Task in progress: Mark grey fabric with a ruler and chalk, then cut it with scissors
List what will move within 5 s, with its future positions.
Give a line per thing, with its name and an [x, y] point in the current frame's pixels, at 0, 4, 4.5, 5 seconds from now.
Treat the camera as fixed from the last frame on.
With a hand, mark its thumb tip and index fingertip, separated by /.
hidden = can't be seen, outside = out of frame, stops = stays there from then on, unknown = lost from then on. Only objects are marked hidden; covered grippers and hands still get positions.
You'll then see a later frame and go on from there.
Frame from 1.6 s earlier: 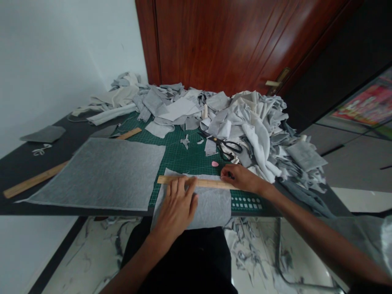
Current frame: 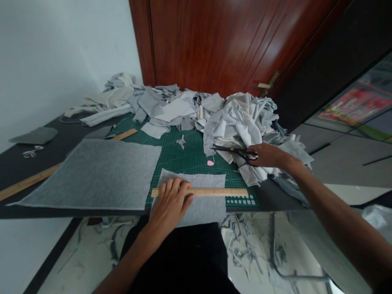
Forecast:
short wooden ruler: [200, 192] [120, 158] stops
black tailor's scissors: [239, 152] [244, 192] stops
small grey fabric piece: [190, 198] [177, 193] stops
left hand: [193, 194]/[190, 191] [209, 210]/[222, 196] stops
right hand: [249, 162]/[246, 156] [260, 200]/[258, 202] [261, 203]/[261, 204] unknown

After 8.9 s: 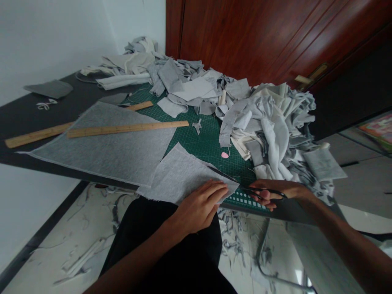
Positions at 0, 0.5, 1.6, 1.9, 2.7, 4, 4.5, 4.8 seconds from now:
black tailor's scissors: [244, 186] [233, 179] [229, 179] [229, 178] [230, 175] [220, 171] stops
small grey fabric piece: [186, 178] [187, 179] [186, 178] [186, 178] [186, 177] [194, 181] [197, 182] [198, 183]
left hand: [216, 202]/[231, 191] [217, 204]/[232, 194] [217, 205]/[232, 194] [217, 205]/[233, 194] [217, 205]/[234, 195] [220, 213]/[239, 204] [224, 217]/[243, 209] [223, 218]/[243, 210]
right hand: [265, 197]/[259, 201] [249, 189]/[247, 194] [238, 194]/[240, 194] [237, 195]/[241, 194] [244, 184]/[245, 188] [226, 187]/[233, 188] [226, 181]/[235, 185] [227, 177]/[237, 183]

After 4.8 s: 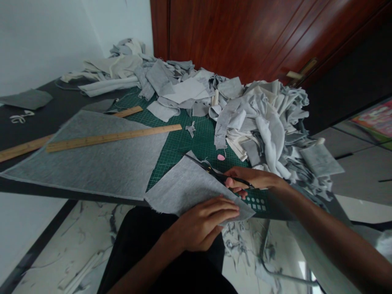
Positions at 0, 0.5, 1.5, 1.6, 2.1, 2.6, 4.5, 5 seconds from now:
black tailor's scissors: [218, 174] [215, 171] [220, 132] [222, 127] [247, 121] [247, 129] stops
small grey fabric piece: [195, 191] [196, 194] [190, 185] [191, 182] [200, 179] [195, 177] [144, 98] [144, 98]
thin grey fabric offcut strip: [201, 161] [201, 161] [209, 138] stops
left hand: [223, 227]/[243, 217] [226, 231]/[246, 223] [230, 194]/[229, 181] [225, 186]/[227, 174] [198, 166]/[204, 156] [186, 160]/[188, 150] [135, 131]/[130, 127] unknown
right hand: [224, 184]/[236, 187] [221, 184]/[233, 187] [224, 143]/[228, 142] [228, 140]/[229, 139] [248, 138]/[249, 133] [253, 145]/[254, 134] [244, 143]/[249, 134] [244, 143]/[250, 134]

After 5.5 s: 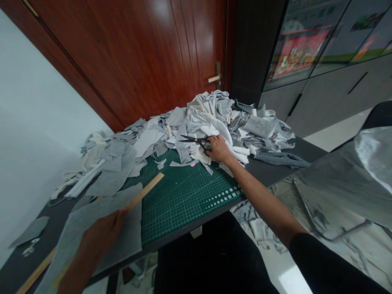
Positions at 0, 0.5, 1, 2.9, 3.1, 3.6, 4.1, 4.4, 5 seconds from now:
short wooden ruler: [119, 215] [141, 210] [193, 167] [107, 197] [107, 190] [105, 193] [160, 199] [166, 195] [167, 207]
large grey fabric piece: [98, 237] [104, 234] [168, 202] stops
left hand: [124, 212]/[124, 221] [144, 209]/[146, 213] [197, 167]/[196, 180] [112, 175]/[113, 188] [130, 175]/[132, 183] [113, 192]/[113, 190] [161, 188]/[161, 182] [167, 193]/[163, 180] [168, 205]/[159, 189]
right hand: [208, 151]/[207, 141] [207, 151]/[207, 142] [208, 151]/[207, 142] [209, 151]/[208, 142] [209, 151]/[208, 142] [209, 152]/[207, 142] [208, 152]/[205, 141] [198, 165]/[196, 168] [191, 167]/[195, 165]

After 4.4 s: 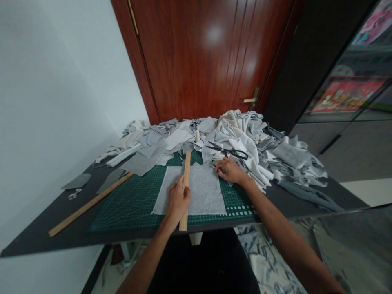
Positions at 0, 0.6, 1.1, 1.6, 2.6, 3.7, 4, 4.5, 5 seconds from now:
short wooden ruler: [186, 188] [185, 199] [190, 202] [190, 202] [193, 211] [193, 194] stops
pink tailor's chalk: [216, 169] [213, 170] [213, 170] [214, 169] [191, 177] [188, 164] hidden hidden hidden
large grey fabric piece: [190, 189] [190, 189] [185, 196] [187, 199] [186, 208] [185, 192] stops
left hand: [186, 187]/[185, 174] [184, 198]/[180, 181] [181, 189]/[183, 179] [179, 192]/[178, 180] [186, 193]/[184, 177] [185, 179]/[184, 168] stops
right hand: [219, 171]/[216, 173] [212, 171]/[215, 170] [213, 172]/[213, 171] [213, 170]/[214, 170] [188, 179]/[190, 183] [188, 164]/[190, 165] [186, 163]/[188, 162] [185, 164]/[188, 165] [187, 170]/[187, 170]

